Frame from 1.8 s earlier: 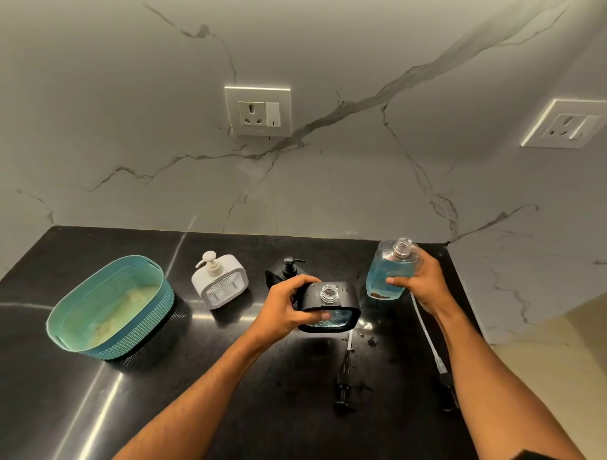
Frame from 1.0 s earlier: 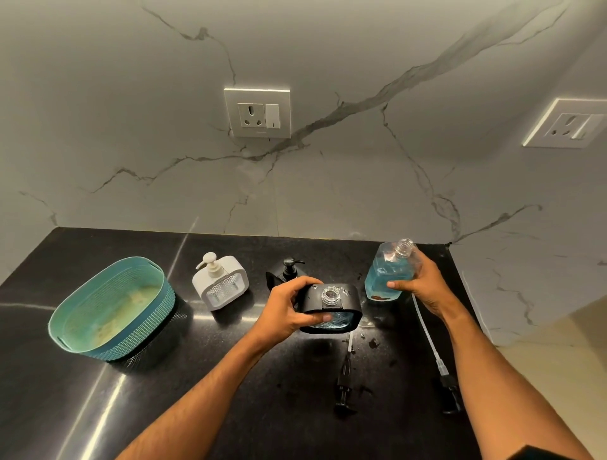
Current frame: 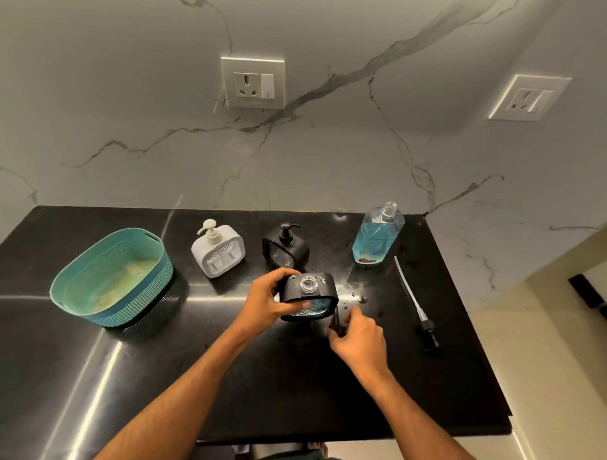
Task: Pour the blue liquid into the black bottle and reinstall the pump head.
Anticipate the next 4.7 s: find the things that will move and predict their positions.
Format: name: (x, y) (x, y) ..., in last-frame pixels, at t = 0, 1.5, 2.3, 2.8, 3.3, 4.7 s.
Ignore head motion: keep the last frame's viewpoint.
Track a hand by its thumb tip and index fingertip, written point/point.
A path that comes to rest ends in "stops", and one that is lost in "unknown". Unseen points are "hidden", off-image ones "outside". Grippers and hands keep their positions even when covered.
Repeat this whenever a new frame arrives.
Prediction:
black dispenser bottle: (308, 296) (296, 321) stops
black pump head: (339, 327) (305, 302) (296, 306) stops
left hand: (309, 305)/(301, 278) (299, 330)/(294, 302) stops
right hand: (326, 329)/(345, 325) (309, 312)/(305, 283) (285, 324)/(302, 310) (281, 324)/(306, 275) (298, 324)/(303, 290) (288, 320)/(303, 305)

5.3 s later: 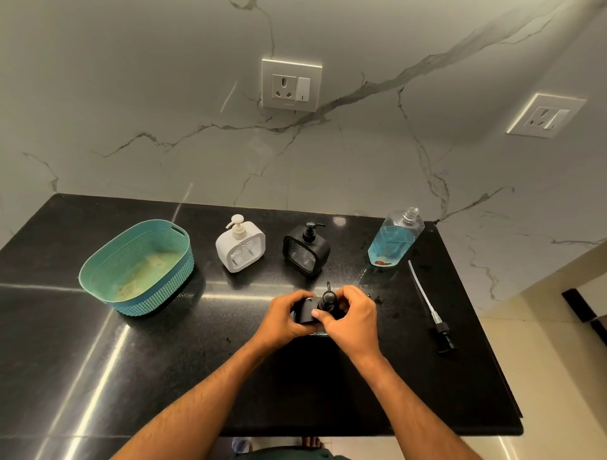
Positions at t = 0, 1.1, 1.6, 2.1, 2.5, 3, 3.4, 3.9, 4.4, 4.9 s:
black dispenser bottle: (316, 315) (314, 314) (306, 310) (265, 291) (215, 268) (122, 244) (111, 264) (117, 279) (119, 277) (123, 281)
black pump head: (328, 300) (327, 302) (322, 298) (272, 269) (218, 242) (117, 212) (105, 240) (113, 261) (112, 262) (105, 260)
left hand: (325, 324)/(318, 300) (322, 323)/(316, 298) (316, 320)/(309, 294) (270, 297)/(262, 270) (211, 275)/(207, 245) (105, 250)/(110, 207) (86, 265)/(106, 234) (97, 281)/(114, 264) (100, 287)/(116, 259) (98, 289)/(89, 245)
right hand: (313, 314)/(331, 304) (316, 310)/(315, 296) (309, 308)/(314, 295) (262, 292)/(268, 262) (234, 277)/(223, 243) (115, 255)/(129, 228) (100, 275)/(118, 256) (111, 295)/(133, 279) (109, 297)/(133, 275) (118, 286)/(143, 266)

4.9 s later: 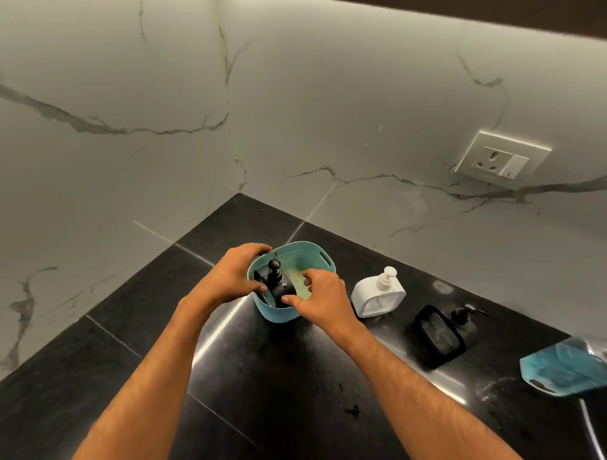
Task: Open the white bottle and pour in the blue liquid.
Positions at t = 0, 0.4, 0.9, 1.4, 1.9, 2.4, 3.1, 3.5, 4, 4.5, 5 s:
white dispenser bottle: (377, 297) (377, 297) (377, 297) (381, 296) (405, 327) (443, 400) (448, 406) (453, 408) (457, 410) (460, 414) (460, 406)
white pump head: (388, 276) (388, 276) (388, 276) (386, 276) (411, 307) (471, 397) (477, 405) (479, 410) (482, 412) (505, 411) (550, 428)
left hand: (264, 291)/(270, 251) (329, 287)/(329, 242) (378, 309)/(368, 272) (384, 307)/(374, 285) (404, 337)/(400, 309) (448, 418)/(449, 383) (454, 424)/(454, 386) (460, 429)/(459, 391) (468, 432)/(463, 393) (459, 430)/(460, 391) (453, 420)/(453, 388)
right hand: (280, 296)/(300, 284) (335, 297)/(358, 290) (393, 307)/(415, 281) (388, 305)/(393, 282) (406, 338)/(424, 314) (460, 410)/(466, 397) (464, 410)/(473, 396) (473, 423)/(472, 366) (462, 414)/(477, 392) (498, 420)/(492, 395) (533, 432)/(540, 409)

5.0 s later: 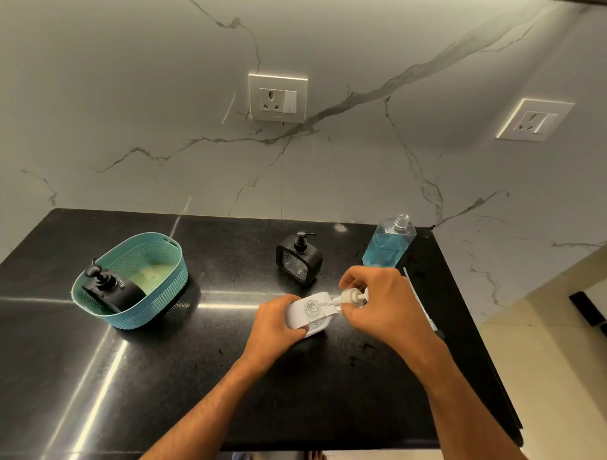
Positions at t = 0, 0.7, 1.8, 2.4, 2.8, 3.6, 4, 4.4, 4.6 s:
clear bottle of blue liquid: (389, 244) (389, 244) (389, 244) (388, 245) (388, 248) (389, 258) (370, 261) (344, 271) (347, 272)
white dispenser bottle: (309, 315) (296, 313) (304, 306) (313, 295) (322, 288) (317, 286) (302, 283) (289, 286) (284, 286)
white pump head: (349, 298) (345, 336) (344, 345) stops
left hand: (308, 328)/(304, 304) (313, 327)/(287, 313) (324, 329)/(298, 312) (333, 318)/(311, 302) (341, 309)/(319, 298) (337, 308)/(314, 296) (323, 306)/(297, 294) (311, 311)/(284, 298) (305, 313)/(279, 298)
right hand: (340, 307)/(340, 288) (339, 346)/(349, 340) (379, 290)/(401, 271) (387, 260)/(402, 230) (385, 258)/(391, 239) (375, 262)/(395, 253) (356, 272)/(374, 249) (339, 286)/(357, 253) (334, 290)/(348, 253)

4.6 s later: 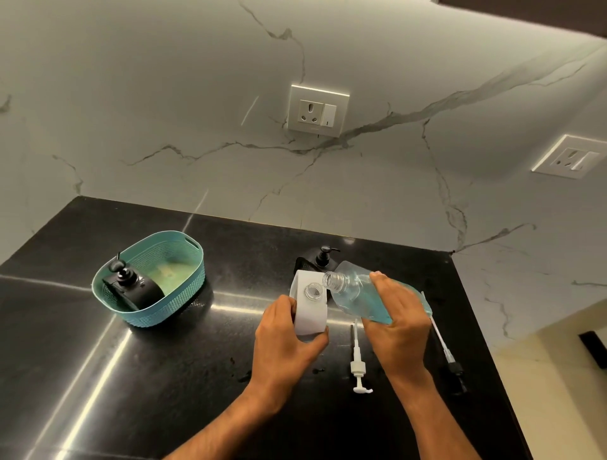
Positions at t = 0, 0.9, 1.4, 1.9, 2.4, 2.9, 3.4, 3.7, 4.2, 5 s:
clear bottle of blue liquid: (375, 295) (381, 292) (382, 291) (383, 292) stops
right hand: (358, 311)/(378, 275) (363, 313)/(375, 275) (366, 310)/(375, 273) (366, 309)/(375, 273) stops

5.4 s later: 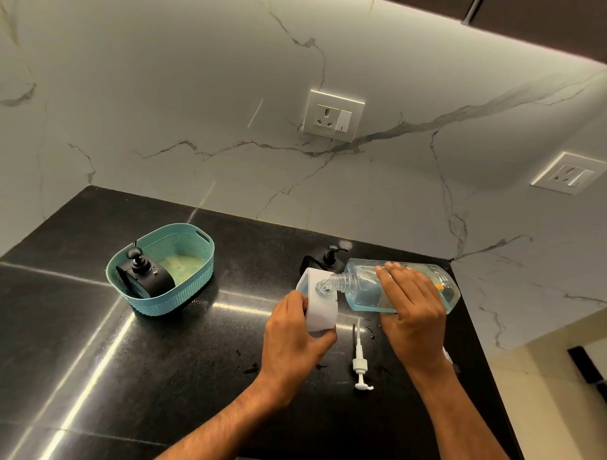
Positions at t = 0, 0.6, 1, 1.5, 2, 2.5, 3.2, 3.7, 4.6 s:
clear bottle of blue liquid: (396, 285) (398, 285) (397, 284) (389, 289) (390, 284) (417, 283) (418, 264) (409, 258) (405, 261)
white dispenser bottle: (319, 300) (320, 299) (319, 299) (322, 298) (332, 293) (357, 300) (378, 293) (380, 287) (377, 291)
left hand: (338, 330)/(314, 311) (339, 330)/(314, 311) (338, 329)/(315, 309) (338, 326)/(314, 305) (342, 319)/(323, 296) (350, 314)/(343, 286) (365, 298)/(363, 273) (368, 291)/(362, 269) (363, 294)/(361, 270)
right hand: (378, 305)/(386, 269) (379, 304)/(388, 269) (379, 302)/(387, 268) (370, 302)/(384, 271) (372, 298)/(394, 267) (403, 288)/(421, 263) (412, 270)/(425, 246) (404, 264)/(415, 243) (419, 296)/(424, 291)

